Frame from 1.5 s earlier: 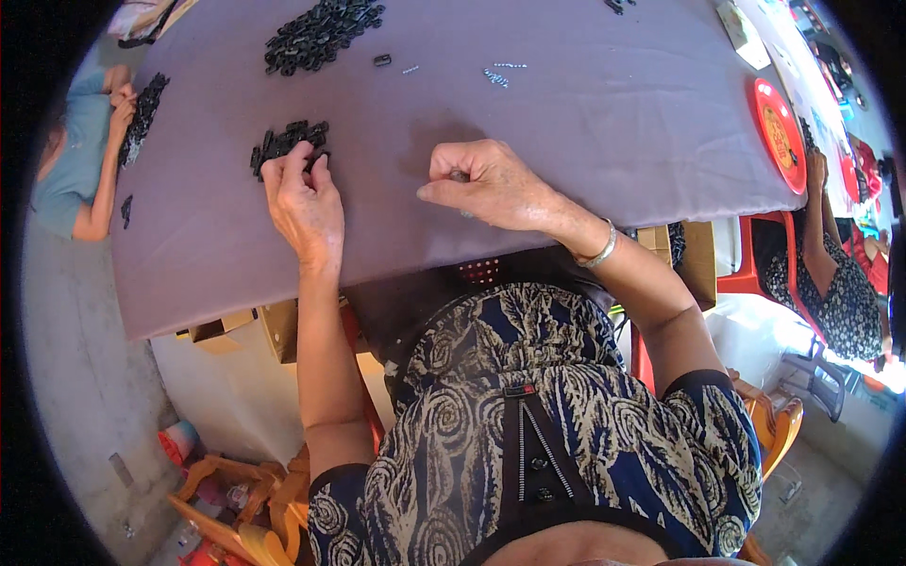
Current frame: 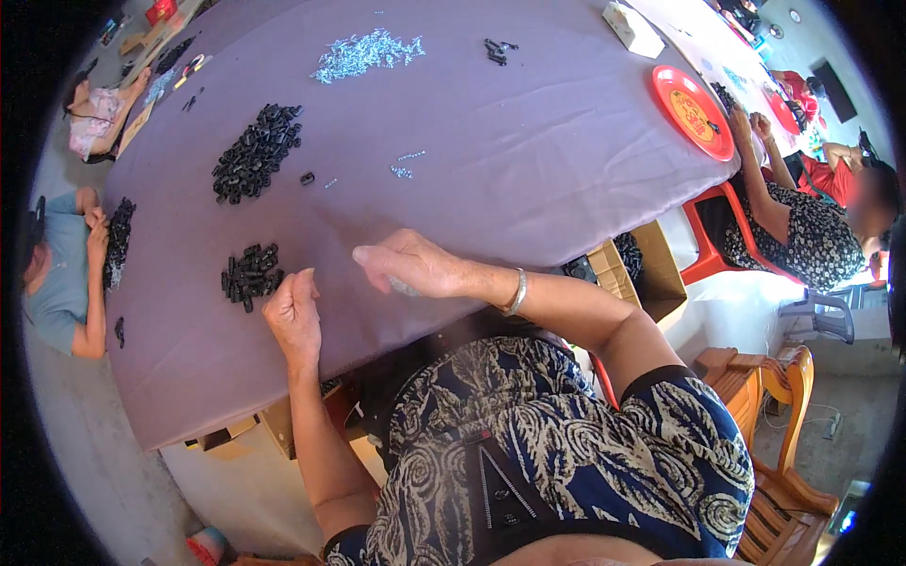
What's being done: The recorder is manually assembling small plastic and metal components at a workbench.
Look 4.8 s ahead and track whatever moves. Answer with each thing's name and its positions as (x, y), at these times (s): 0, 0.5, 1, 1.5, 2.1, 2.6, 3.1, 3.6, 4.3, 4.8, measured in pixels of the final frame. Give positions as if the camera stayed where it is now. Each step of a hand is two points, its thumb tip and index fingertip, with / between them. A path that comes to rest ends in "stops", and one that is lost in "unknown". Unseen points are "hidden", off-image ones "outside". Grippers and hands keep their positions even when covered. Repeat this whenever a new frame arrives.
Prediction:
small black plastic housing: (307, 178) (307, 178) (307, 178) (307, 178) (307, 176) (308, 218) (321, 253) (332, 255) (329, 255) (325, 255)
left hand: (304, 272)/(310, 294) (313, 263)/(316, 278) (319, 258)/(319, 282) (324, 256)/(316, 284) (330, 257)/(319, 286) (321, 257)/(304, 248) (331, 260)/(316, 251) (331, 262)/(330, 248) stops
right hand: (358, 255)/(394, 290) (356, 268)/(392, 288) (349, 190)/(345, 184) (352, 179)/(339, 172) (320, 164)/(309, 159) (324, 212)/(314, 208) (343, 255)/(324, 243) (341, 250)/(332, 230) (387, 169)/(373, 165) (325, 228)/(315, 230)

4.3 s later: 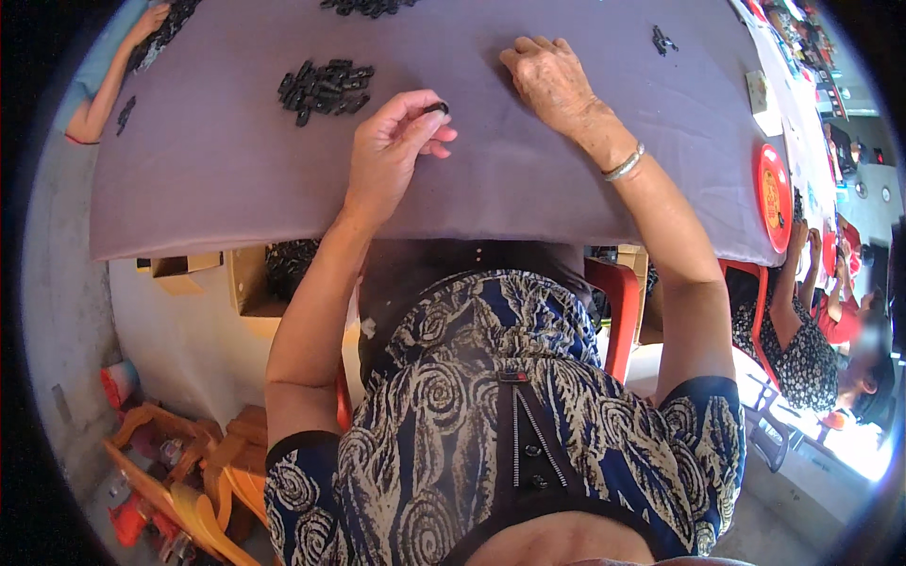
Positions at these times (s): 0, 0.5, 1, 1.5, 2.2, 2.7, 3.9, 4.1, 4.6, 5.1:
small black plastic housing: (437, 108) (435, 105) (432, 102) (429, 104) (424, 107) (430, 126) (443, 120) stops
left hand: (437, 114)/(443, 101) (434, 110)/(441, 100) (433, 110)/(440, 100) (423, 108)/(433, 97) (420, 116)/(427, 104) (430, 137)/(436, 124) (446, 133)/(450, 122) (449, 124)/(454, 110) stops
right hand: (523, 68)/(511, 57) (454, 79)/(443, 74) (449, 98)/(440, 90) (447, 117)/(430, 94) (471, 56)/(466, 50) (451, 1)/outside (445, 5)/outside (477, 37)/(483, 27) (535, 71)/(530, 63) (520, 103)/(518, 89)

